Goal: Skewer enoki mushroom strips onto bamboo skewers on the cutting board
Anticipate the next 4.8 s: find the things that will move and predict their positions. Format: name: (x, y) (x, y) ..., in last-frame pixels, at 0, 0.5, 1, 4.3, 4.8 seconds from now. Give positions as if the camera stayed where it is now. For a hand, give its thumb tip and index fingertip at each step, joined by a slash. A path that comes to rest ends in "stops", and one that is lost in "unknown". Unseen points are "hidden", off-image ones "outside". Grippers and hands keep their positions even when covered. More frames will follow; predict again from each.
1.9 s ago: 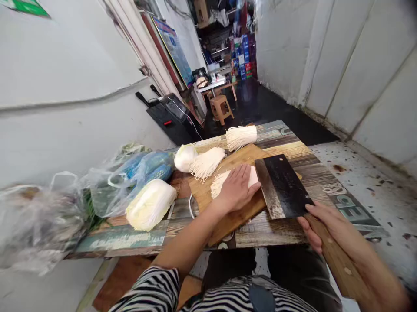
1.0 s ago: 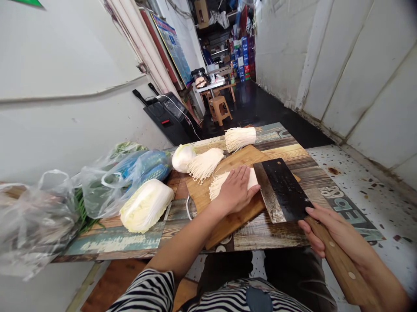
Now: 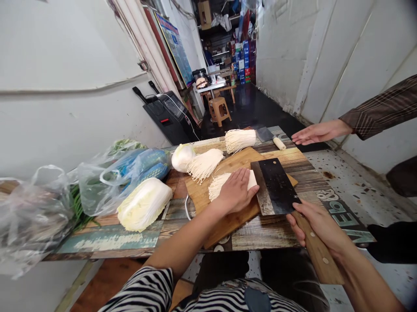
large dark cleaver with brown wooden handle: (287, 205) (278, 196) (276, 209) (93, 259) (97, 247)
left hand: (258, 186)/(249, 171) (257, 186)/(248, 171) (258, 189)/(249, 172) (79, 277)/(84, 297) unknown
right hand: (288, 200)/(291, 216) (277, 198)/(282, 212) (270, 204)/(273, 222) (268, 157)/(265, 154) (268, 141)/(274, 139)

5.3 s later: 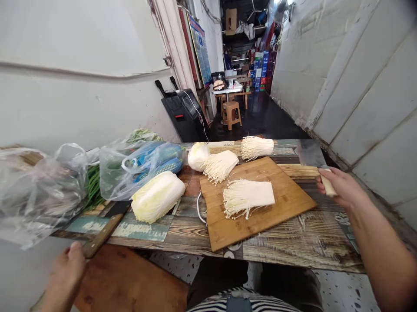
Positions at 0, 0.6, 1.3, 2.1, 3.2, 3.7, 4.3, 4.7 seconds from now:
small steel cleaver with pale handle: (317, 166) (324, 235) (342, 232) (320, 228) (301, 230) (300, 229) (300, 229) (298, 224)
left hand: (76, 243)/(66, 239) (279, 200)/(269, 180) (279, 204)/(271, 183) (280, 204)/(271, 182) (280, 209)/(272, 189) (282, 211)/(272, 189) stops
right hand: (317, 166)/(315, 172) (325, 227)/(324, 230) (340, 232)/(336, 253) (320, 239)/(318, 237) (307, 232)/(294, 237) (306, 233)/(294, 238) (305, 233)/(292, 238) (302, 227)/(292, 233)

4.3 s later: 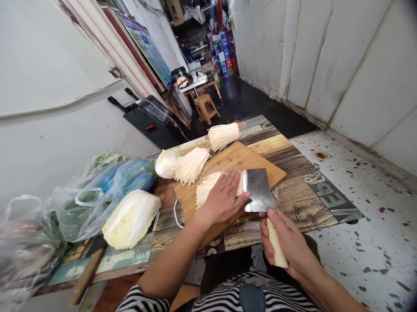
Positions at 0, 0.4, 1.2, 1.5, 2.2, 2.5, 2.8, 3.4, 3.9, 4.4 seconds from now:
small steel cleaver with pale handle: (263, 205) (262, 200) (257, 206) (253, 199) (250, 200) (251, 202) (248, 204) (246, 200) (246, 199) (248, 202)
left hand: (249, 193)/(240, 173) (250, 194)/(240, 174) (253, 196)/(239, 173) (253, 196)/(237, 172) (247, 187)/(230, 166) (250, 188)/(233, 169) (248, 188)/(233, 169) (247, 186)/(232, 170) stops
right hand: (266, 207)/(262, 215) (263, 203)/(261, 210) (253, 201)/(254, 212) (251, 199)/(253, 211) (249, 202)/(253, 211) (248, 205)/(251, 214) (246, 208)/(248, 218) (242, 200)/(244, 211) stops

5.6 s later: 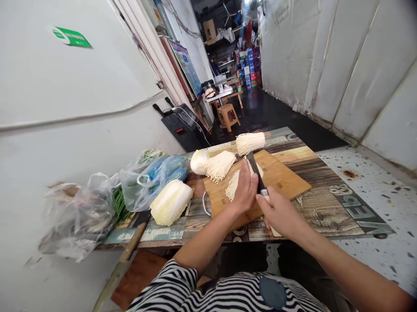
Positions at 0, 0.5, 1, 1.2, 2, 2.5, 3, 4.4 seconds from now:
small steel cleaver with pale handle: (259, 182) (281, 197) (282, 197) (283, 198) (284, 200) (278, 196) (271, 214) (259, 208)
trimmed enoki mushroom bunch: (240, 182) (245, 185) (243, 185) (243, 186) (244, 188) (242, 187) (236, 195) (243, 185)
left hand: (256, 175)/(246, 161) (276, 185)/(272, 170) (264, 179)/(268, 170) (264, 178)/(267, 172) (279, 186)/(265, 171) (278, 181)/(261, 170) (273, 180)/(257, 170) (262, 198)/(241, 175)
right hand: (253, 199)/(263, 199) (272, 207)/(277, 208) (276, 205)/(282, 208) (277, 204)/(284, 208) (277, 207)/(282, 210) (270, 206)/(277, 207) (257, 210)/(264, 213) (253, 217)/(259, 215)

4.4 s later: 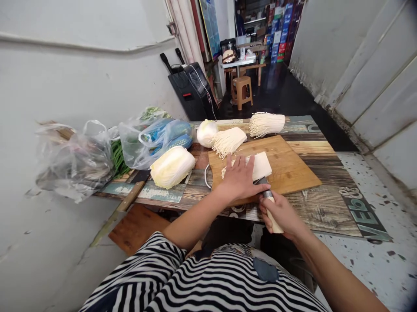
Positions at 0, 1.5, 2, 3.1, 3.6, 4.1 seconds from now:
small steel cleaver with pale handle: (267, 192) (289, 187) (326, 201) (304, 196) (302, 196) (301, 196)
enoki mushroom slice: hidden (198, 122) (226, 140) stops
left hand: (271, 184)/(252, 156) (201, 120)/(200, 114) (251, 141)/(240, 131) (277, 195)/(275, 165) (272, 183)/(271, 169) (283, 179)/(277, 160)
right hand: (258, 200)/(263, 199) (291, 199)/(289, 200) (328, 200)/(332, 206) (308, 195)/(311, 204) (304, 195)/(309, 203) (303, 196)/(305, 207)

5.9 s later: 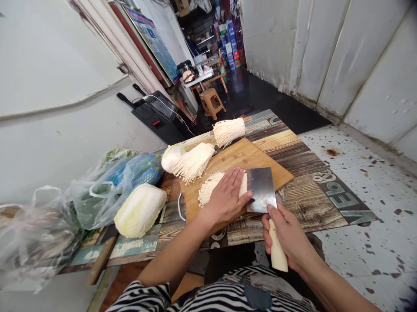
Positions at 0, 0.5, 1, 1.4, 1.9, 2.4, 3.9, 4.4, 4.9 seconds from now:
small steel cleaver with pale handle: (266, 205) (263, 209) (263, 209) (262, 209) (264, 209) (261, 208) (236, 225) hidden hidden
trimmed enoki mushroom bunch: (221, 186) (221, 187) (221, 188) (221, 188) (220, 188) (219, 188) (200, 196) stops
enoki mushroom slice: hidden hidden hidden hidden hidden hidden (224, 184) (204, 164) (170, 137)
left hand: (252, 193)/(243, 172) (253, 194)/(243, 172) (253, 194)/(243, 172) (253, 194)/(243, 173) (253, 195)/(243, 173) (252, 194)/(243, 172) (249, 196)/(235, 163) (220, 165)/(199, 138) (180, 127)/(171, 119)
right hand: (263, 203)/(267, 215) (260, 209)/(264, 221) (260, 208)/(265, 219) (260, 209)/(265, 221) (261, 211)/(266, 219) (255, 208)/(262, 214) (223, 220)/(237, 221) unknown

